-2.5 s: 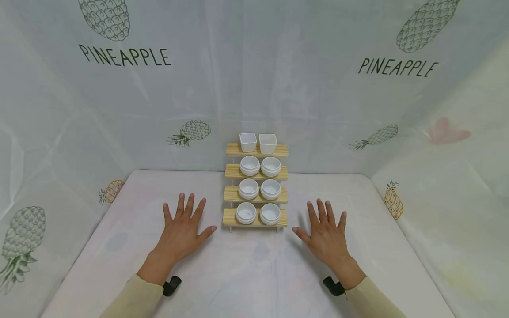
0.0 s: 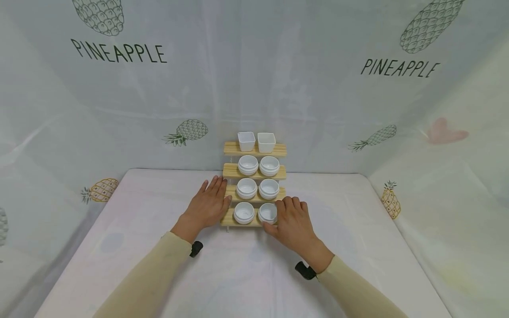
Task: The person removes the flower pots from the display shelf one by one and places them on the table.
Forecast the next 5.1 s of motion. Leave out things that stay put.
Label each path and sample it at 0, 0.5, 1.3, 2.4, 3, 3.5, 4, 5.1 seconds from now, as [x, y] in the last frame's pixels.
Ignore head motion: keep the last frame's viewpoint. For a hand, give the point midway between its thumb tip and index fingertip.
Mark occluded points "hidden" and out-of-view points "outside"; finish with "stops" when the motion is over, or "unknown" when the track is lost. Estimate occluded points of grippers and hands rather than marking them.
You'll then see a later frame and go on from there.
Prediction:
round white flower pot: [268, 213] [269, 213] [307, 207] [299, 216] stops
right hand: [274, 219] [274, 218] [311, 211] [304, 221] [304, 220] [304, 217] [284, 212] [245, 217]

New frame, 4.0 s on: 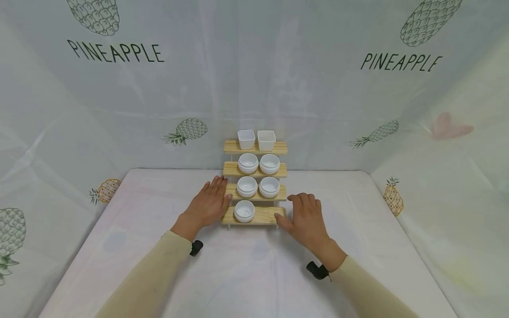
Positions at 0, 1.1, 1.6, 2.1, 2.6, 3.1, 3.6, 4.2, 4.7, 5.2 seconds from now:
round white flower pot: [244, 211] [244, 211] [249, 213] [261, 215] [279, 211] [311, 202] [324, 209] [320, 214] stops
right hand: [285, 211] [246, 216] [252, 217] [264, 219] [284, 215] [317, 207] [331, 217] [327, 222] stops

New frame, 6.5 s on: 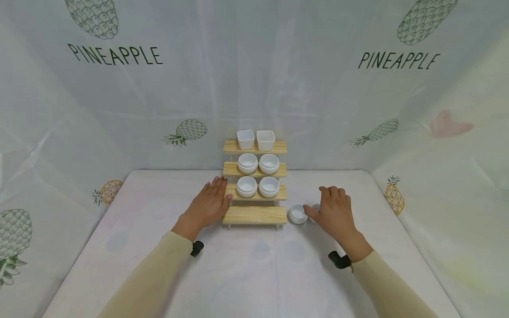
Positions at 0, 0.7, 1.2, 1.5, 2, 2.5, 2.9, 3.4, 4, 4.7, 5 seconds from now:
round white flower pot: [269, 187] [269, 187] [270, 187] [273, 188] [288, 193] [310, 192] [325, 199] [339, 208] [337, 213] stops
right hand: [316, 202] [273, 191] [275, 192] [280, 194] [295, 197] [318, 197] [334, 203] [347, 212] [345, 218] stops

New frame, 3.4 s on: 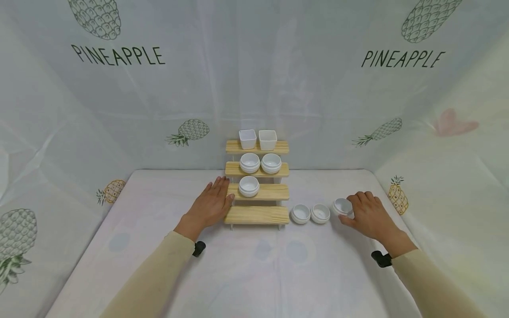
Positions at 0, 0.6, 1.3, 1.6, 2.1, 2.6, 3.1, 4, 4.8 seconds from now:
right hand: [350, 212] [348, 218] [348, 218] [348, 218] [347, 217] [324, 202] [276, 195] [250, 189] [260, 193]

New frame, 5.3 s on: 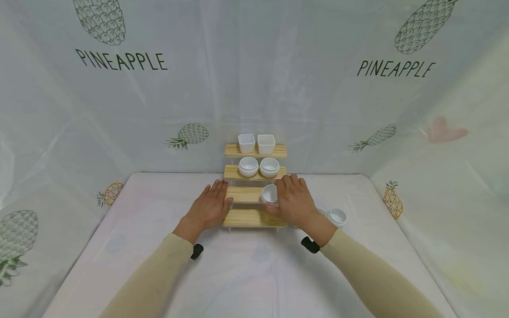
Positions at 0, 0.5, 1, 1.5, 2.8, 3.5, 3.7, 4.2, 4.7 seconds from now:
round white flower pot: [270, 194] [293, 195] [321, 199] [351, 204] [355, 216] stops
right hand: [274, 198] [298, 199] [327, 202] [359, 207] [361, 220] [362, 221] [362, 221] [350, 200] [297, 176]

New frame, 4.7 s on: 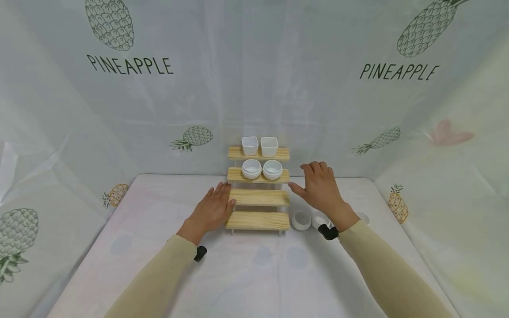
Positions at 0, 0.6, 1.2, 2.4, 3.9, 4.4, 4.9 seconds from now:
round white flower pot: [273, 170] [273, 170] [272, 170] [286, 184] [300, 242] stops
right hand: [299, 178] [277, 176] [275, 175] [292, 188] [306, 246] stops

